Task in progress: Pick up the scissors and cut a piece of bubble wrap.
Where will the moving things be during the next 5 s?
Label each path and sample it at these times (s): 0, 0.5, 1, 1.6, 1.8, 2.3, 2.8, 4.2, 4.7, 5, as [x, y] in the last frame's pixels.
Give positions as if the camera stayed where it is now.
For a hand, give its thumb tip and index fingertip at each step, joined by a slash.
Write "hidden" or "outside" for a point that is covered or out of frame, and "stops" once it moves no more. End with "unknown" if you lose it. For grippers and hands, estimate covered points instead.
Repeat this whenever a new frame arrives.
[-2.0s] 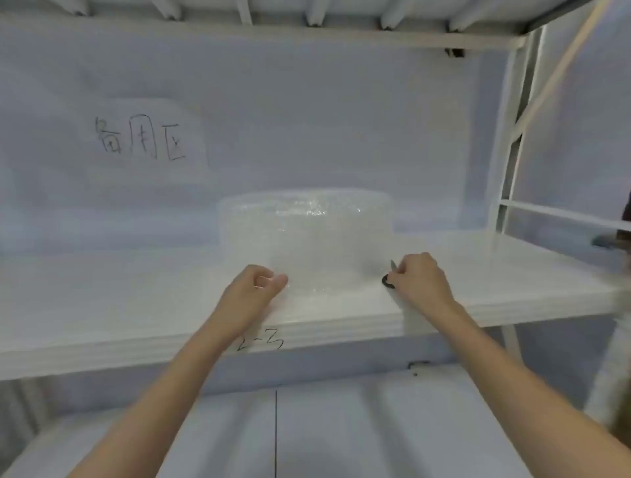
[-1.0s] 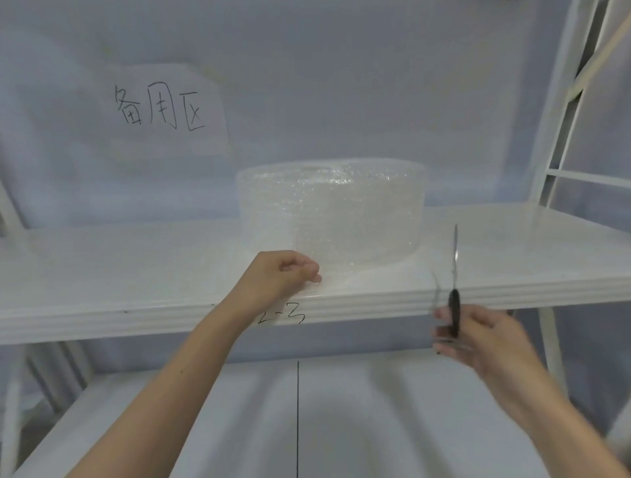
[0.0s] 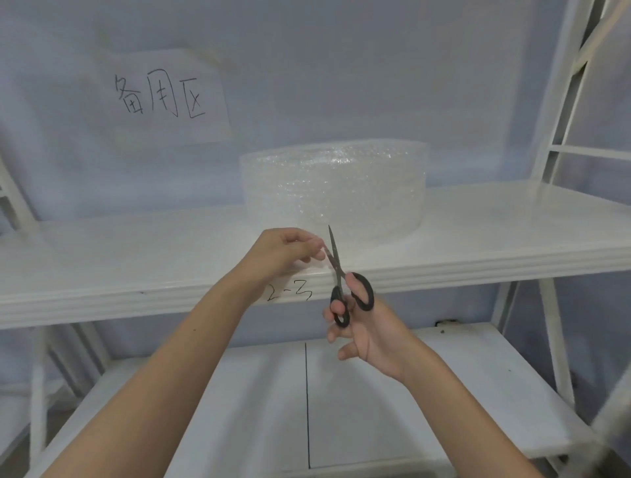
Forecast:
black-handled scissors: [343, 279] [338, 280] [331, 272] [330, 268] [327, 262] [324, 249] [326, 250] [326, 235] [326, 225] [326, 222]
left hand: [323, 240]/[323, 246] [323, 248]/[323, 253] [323, 258]/[320, 262] [314, 232]/[317, 249] [313, 233]/[315, 251] [318, 243]/[319, 257] [292, 195]/[308, 230] [309, 201]/[314, 225] [318, 216]/[322, 233] [319, 228]/[320, 248]
right hand: [342, 274]/[338, 312] [322, 293]/[336, 314] [327, 290]/[337, 307] [324, 283]/[335, 305] [319, 277]/[332, 302] [313, 254]/[326, 291] [314, 262]/[326, 289] [320, 240]/[333, 277] [323, 230]/[331, 269] [319, 224]/[322, 264]

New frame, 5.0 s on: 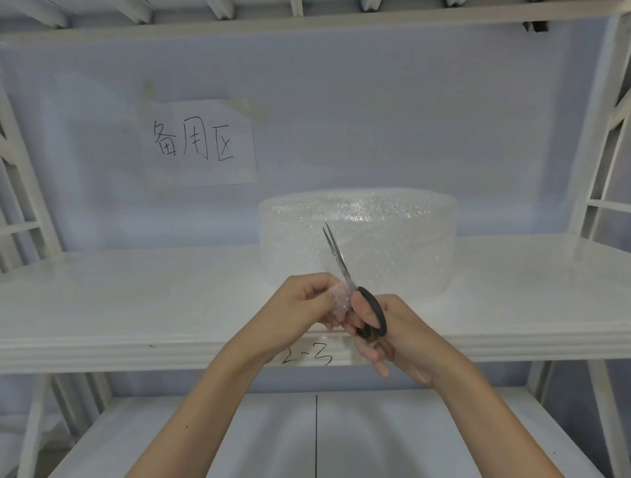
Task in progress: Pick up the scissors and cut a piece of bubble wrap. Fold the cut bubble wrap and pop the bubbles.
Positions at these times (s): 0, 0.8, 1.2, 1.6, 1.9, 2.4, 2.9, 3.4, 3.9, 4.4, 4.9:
black-handled scissors: [354, 288] [474, 253] [471, 274] [457, 292] [460, 295] [460, 295] [460, 295] [460, 295] [460, 295] hidden hidden
small strip of bubble wrap: [338, 300] [293, 284] [293, 282] [293, 281] [293, 280] [270, 302] [262, 291] [254, 296] [224, 289] [176, 290] [180, 287]
left hand: [345, 289]/[344, 311] [308, 290]/[312, 311] [308, 290]/[313, 312] [305, 293]/[311, 312] [298, 283]/[307, 290] [258, 286]/[262, 277] [252, 301]/[262, 285] [238, 291]/[258, 284] [214, 296]/[217, 280] [162, 294]/[161, 298] [158, 287]/[160, 297]
right hand: [348, 294]/[347, 333] [442, 263]/[446, 286] [465, 278]/[485, 307] [466, 282]/[484, 300] [338, 286]/[343, 302] [270, 293]/[267, 298] [263, 279]/[259, 274] [264, 279]/[260, 264] [235, 278]/[231, 264] [188, 281]/[187, 277] [197, 261]/[200, 267]

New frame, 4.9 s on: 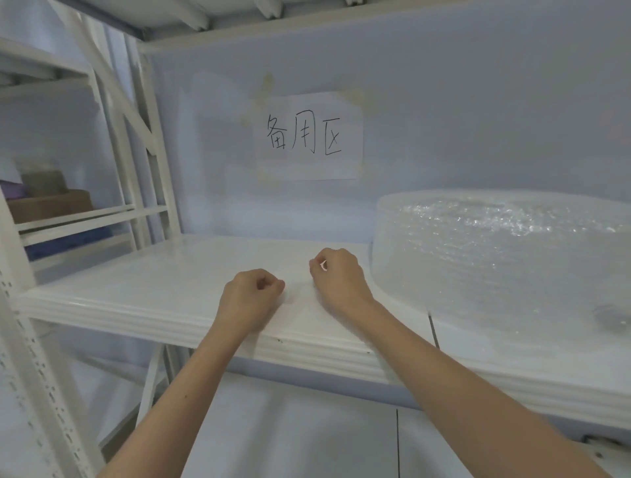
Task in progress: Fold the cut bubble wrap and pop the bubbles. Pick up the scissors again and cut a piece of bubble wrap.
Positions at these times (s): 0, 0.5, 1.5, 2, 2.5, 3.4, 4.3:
black-handled scissors: hidden hidden outside outside [588, 424] [578, 415] [570, 401]
left hand: [279, 280]/[279, 289] [438, 290]/[436, 308] [521, 325]/[536, 332] [527, 353]/[533, 351] [529, 347]/[526, 354] [520, 346]/[507, 347] [530, 359]/[522, 360]
right hand: [316, 257]/[315, 264] outside outside outside [596, 432]/outside [580, 426]/[583, 473] [548, 405]/[596, 467]

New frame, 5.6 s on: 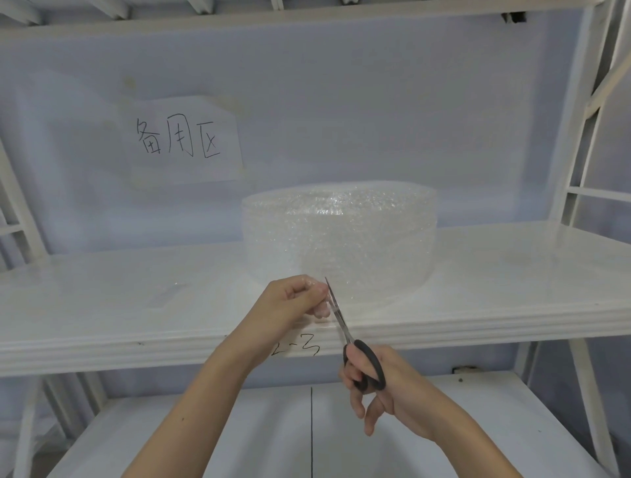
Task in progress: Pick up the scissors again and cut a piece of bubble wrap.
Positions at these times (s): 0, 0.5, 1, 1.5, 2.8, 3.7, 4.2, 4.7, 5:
black-handled scissors: [351, 340] [350, 333] [351, 328] [349, 327] [348, 328] [341, 323] [342, 326] [339, 313] [336, 311]
left hand: [326, 285]/[331, 303] [326, 290]/[331, 306] [332, 294]/[335, 310] [333, 298]/[334, 315] [319, 290]/[323, 310] [320, 274]/[326, 304] [319, 280]/[324, 306] [323, 286]/[321, 313] [322, 285]/[321, 311]
right hand: [338, 348]/[359, 385] [342, 340]/[357, 378] [337, 336]/[356, 373] [331, 339]/[350, 368] [337, 336]/[353, 373] [317, 333]/[338, 364] [323, 337]/[340, 367] [325, 321]/[341, 357] [319, 319]/[337, 356]

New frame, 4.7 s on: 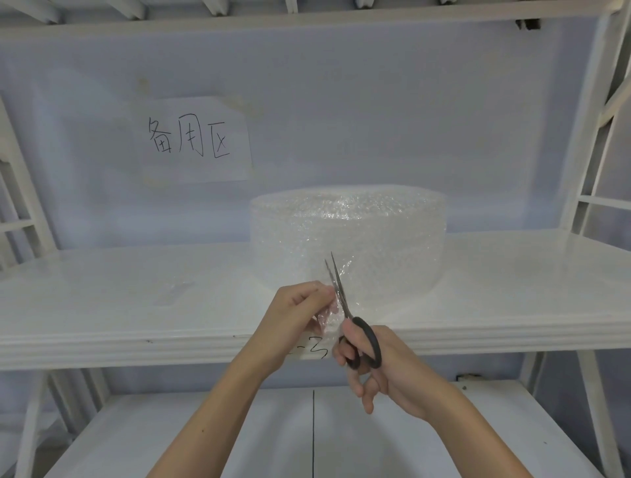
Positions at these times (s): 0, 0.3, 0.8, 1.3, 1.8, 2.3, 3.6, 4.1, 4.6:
black-handled scissors: [350, 317] [347, 314] [350, 320] [348, 317] [346, 311] [349, 318] [341, 300] [338, 287] [350, 267]
left hand: [333, 289]/[331, 316] [332, 289]/[331, 315] [332, 279]/[334, 305] [332, 283]/[333, 313] [337, 284]/[333, 315] [336, 278]/[338, 299] [326, 277]/[330, 303] [326, 277]/[333, 303] [321, 279]/[328, 303]
right hand: [337, 325]/[351, 362] [330, 322]/[348, 360] [336, 342]/[355, 364] [329, 326]/[346, 364] [328, 317]/[352, 358] [327, 330]/[355, 362] [324, 305]/[344, 346] [321, 285]/[340, 332] [323, 278]/[332, 309]

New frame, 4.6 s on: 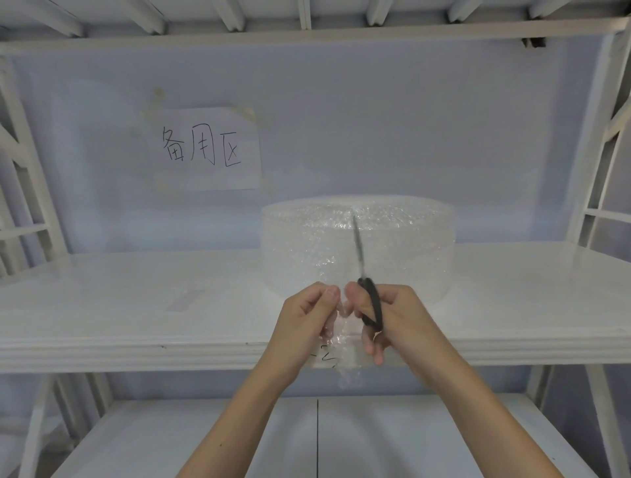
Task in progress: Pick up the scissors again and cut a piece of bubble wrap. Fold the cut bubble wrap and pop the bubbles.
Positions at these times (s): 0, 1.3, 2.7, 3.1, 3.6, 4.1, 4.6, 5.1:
black-handled scissors: [365, 277] [471, 284] [458, 305] [458, 305] [458, 305] [458, 305] hidden hidden
small strip of bubble wrap: [343, 335] [339, 317] [269, 304] [258, 305] [222, 299] [201, 293] [197, 295] [192, 298]
left hand: [334, 288]/[341, 312] [332, 284]/[341, 310] [260, 306]/[270, 294] [234, 306]/[256, 305] [215, 309]/[212, 305] [189, 297]/[184, 295] [168, 288]/[173, 289] [165, 287]/[172, 287]
right hand: [339, 288]/[346, 318] [468, 295]/[491, 305] [277, 280]/[274, 277] [263, 283]/[261, 279] [217, 281]/[220, 279] [206, 281]/[211, 280] [211, 285]/[219, 279] [204, 293]/[219, 289]

